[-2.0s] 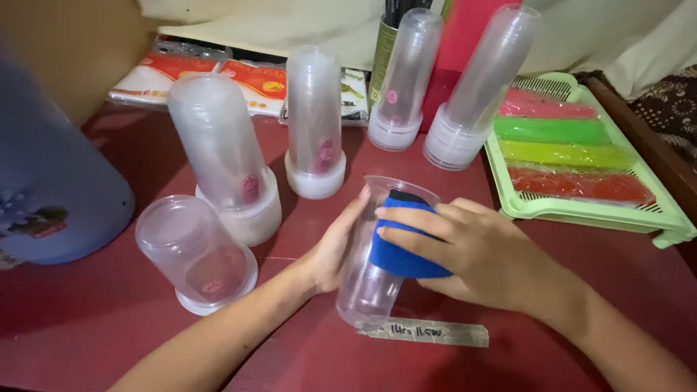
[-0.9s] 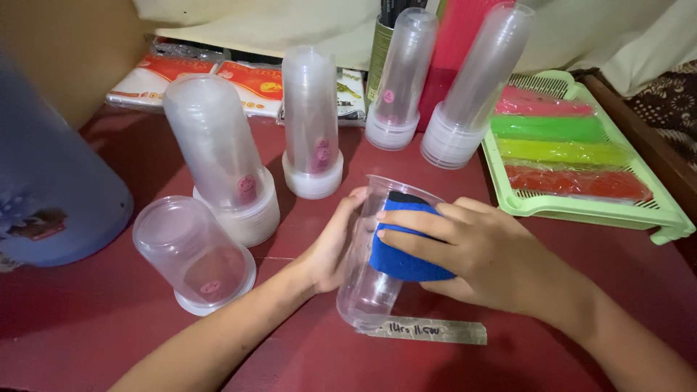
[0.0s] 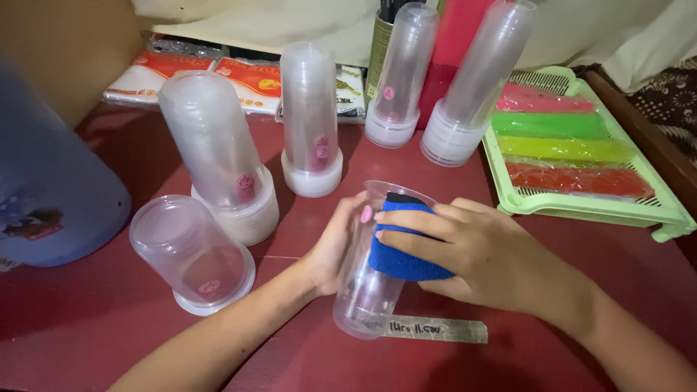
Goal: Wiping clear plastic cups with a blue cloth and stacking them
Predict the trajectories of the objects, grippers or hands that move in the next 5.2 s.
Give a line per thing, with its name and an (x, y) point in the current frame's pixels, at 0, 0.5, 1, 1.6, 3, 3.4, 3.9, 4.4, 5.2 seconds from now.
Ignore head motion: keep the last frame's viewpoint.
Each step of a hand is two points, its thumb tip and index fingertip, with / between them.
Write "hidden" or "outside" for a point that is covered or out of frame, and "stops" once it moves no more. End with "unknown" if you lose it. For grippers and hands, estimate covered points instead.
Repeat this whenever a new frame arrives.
clear plastic cup: (378, 259) (377, 260) (378, 242) (376, 241) (386, 231) (384, 231) (385, 233) (381, 241) (387, 253)
blue cloth: (406, 240) (404, 242) (386, 274) (385, 275) (389, 276) (387, 278) (386, 285) (418, 225) (443, 230)
left hand: (369, 192)/(401, 211) (372, 188)/(406, 215) (363, 182)/(391, 203) (339, 180)/(395, 196) (365, 184)/(395, 201) (357, 179)/(409, 214) (360, 175)/(399, 194) (373, 186)/(401, 211) (365, 199)/(391, 191)
right hand: (416, 280)/(381, 237) (414, 283)/(377, 238) (385, 319)/(362, 275) (385, 319)/(362, 277) (389, 318)/(367, 278) (387, 322)/(361, 279) (384, 325)/(360, 287) (422, 266)/(389, 217) (449, 192)/(441, 152)

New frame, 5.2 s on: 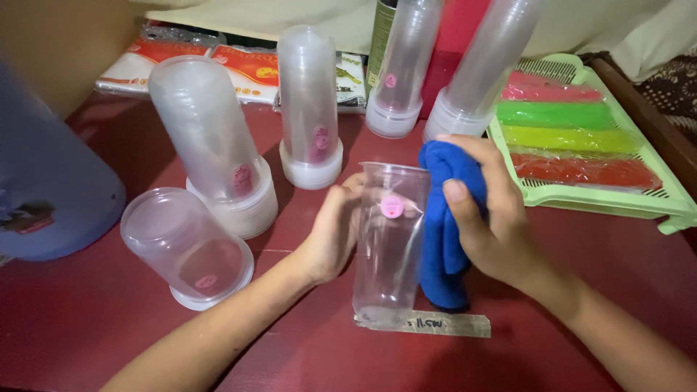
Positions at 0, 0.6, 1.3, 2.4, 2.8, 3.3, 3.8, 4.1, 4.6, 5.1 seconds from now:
clear plastic cup: (389, 246) (389, 248) (384, 248) (396, 253) (388, 244) (385, 245) (383, 246) (385, 246) (364, 212) (375, 202)
blue cloth: (448, 223) (443, 229) (439, 231) (441, 225) (438, 225) (439, 227) (436, 229) (437, 228) (384, 279) (382, 276)
left hand: (366, 191)/(393, 183) (371, 183)/(386, 185) (400, 199)/(377, 178) (390, 199)/(393, 196) (379, 192)/(392, 184) (381, 193)/(391, 187) (390, 191)/(394, 181) (374, 178)/(401, 186) (331, 152)/(386, 181) (340, 161)/(387, 210)
right hand: (454, 183)/(446, 142) (441, 194)/(432, 152) (434, 202)/(433, 157) (422, 219)/(419, 173) (422, 218)/(419, 170) (431, 206)/(427, 162) (425, 212)/(422, 167) (427, 208)/(424, 165) (388, 341)/(360, 294) (355, 284)/(350, 258)

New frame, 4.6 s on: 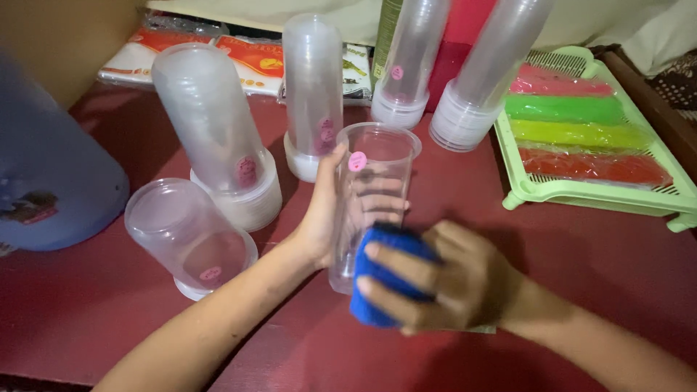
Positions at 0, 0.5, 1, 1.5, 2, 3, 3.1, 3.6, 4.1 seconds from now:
clear plastic cup: (370, 207) (382, 197) (403, 186) (385, 190) (380, 192) (372, 173) (375, 174) (378, 178) (373, 167)
blue cloth: (392, 274) (390, 271) (427, 237) (426, 255) (435, 326) (400, 269) (398, 266) (421, 269) (406, 255)
left hand: (338, 145)/(393, 175) (347, 155)/(394, 205) (362, 166)/(411, 203) (358, 166)/(402, 175) (344, 155)/(374, 146) (317, 130)/(354, 135) (321, 133)/(359, 142) (321, 137)/(375, 170) (323, 144)/(307, 141)
right hand: (395, 337)/(367, 289) (362, 279)/(359, 252) (412, 233)/(393, 224) (431, 243)/(401, 205) (410, 356)/(370, 309) (367, 301)/(356, 242) (368, 298)/(350, 242) (363, 306)/(352, 240) (366, 306)/(351, 243)

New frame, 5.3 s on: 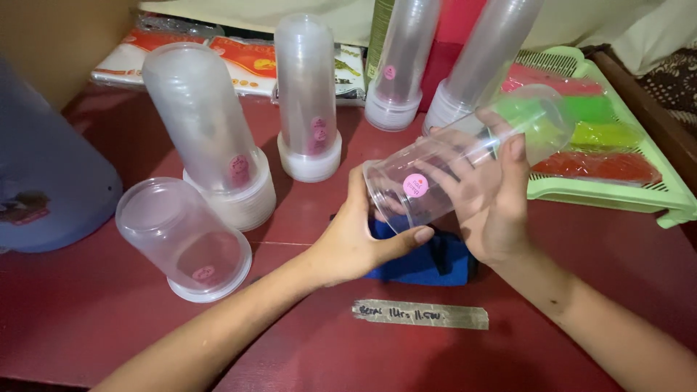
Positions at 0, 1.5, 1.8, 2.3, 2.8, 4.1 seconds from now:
clear plastic cup: (466, 160) (445, 204) (439, 195) (414, 185) (414, 179) (406, 146)
left hand: (424, 233)/(395, 176) (421, 235)/(391, 154) (418, 220)/(405, 161) (422, 233)/(407, 178) (425, 222)/(406, 171) (419, 211)/(393, 175)
right hand: (519, 144)/(479, 116) (456, 150)/(431, 175) (463, 152)/(439, 183) (450, 166)/(428, 195) (464, 210)/(445, 229) (439, 177)/(406, 179)

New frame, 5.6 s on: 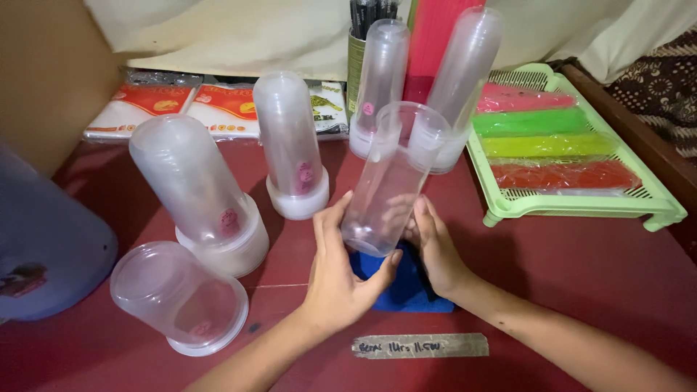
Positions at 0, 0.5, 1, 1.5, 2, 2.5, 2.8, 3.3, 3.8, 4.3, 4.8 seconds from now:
clear plastic cup: (392, 181) (376, 189) (370, 199) (370, 211) (369, 213) (374, 213) (372, 216) (372, 205) (370, 183) (376, 186) (376, 186)
left hand: (396, 256)/(346, 195) (393, 251)/(341, 186) (389, 247)/(340, 178) (398, 257)/(357, 185) (401, 259)/(350, 185) (404, 260)/(359, 187) (403, 264)/(358, 189) (403, 269)/(370, 196) (390, 250)/(376, 191) (378, 255)/(385, 203) (390, 260)/(368, 193)
right hand: (421, 201)/(392, 205) (398, 214)/(417, 167) (382, 228)/(407, 179) (392, 261)/(385, 199) (383, 257)/(385, 198) (392, 263)/(385, 199) (385, 262)/(392, 201) (396, 252)/(394, 185) (422, 207)/(403, 180) (413, 232)/(406, 188) (407, 235)/(404, 188)

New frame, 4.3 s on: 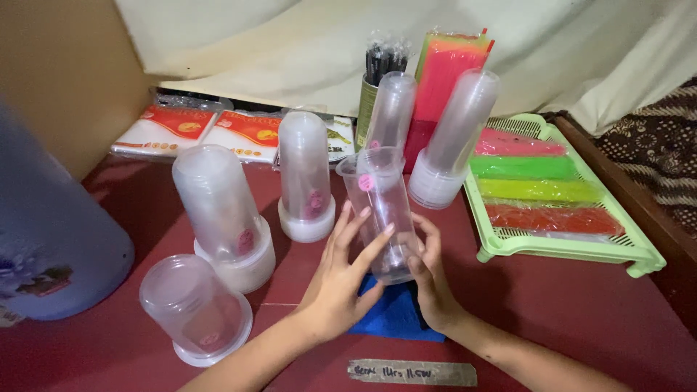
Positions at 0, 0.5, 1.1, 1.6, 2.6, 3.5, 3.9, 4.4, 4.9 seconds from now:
clear plastic cup: (381, 216) (382, 216) (384, 215) (384, 218) (378, 213) (385, 209) (383, 209) (392, 206) (392, 185)
left hand: (379, 279)/(389, 232) (390, 284)/(375, 221) (393, 285)/(372, 217) (394, 287)/(371, 220) (382, 277)/(366, 220) (383, 274)/(374, 221) (386, 276)/(382, 228) (390, 283)/(377, 227) (345, 234)/(303, 194)
right hand: (412, 259)/(407, 220) (407, 262)/(406, 219) (407, 262)/(408, 219) (407, 266)/(408, 221) (409, 254)/(404, 217) (398, 261)/(404, 218) (407, 261)/(385, 236) (398, 262)/(409, 213) (399, 249)/(425, 213)

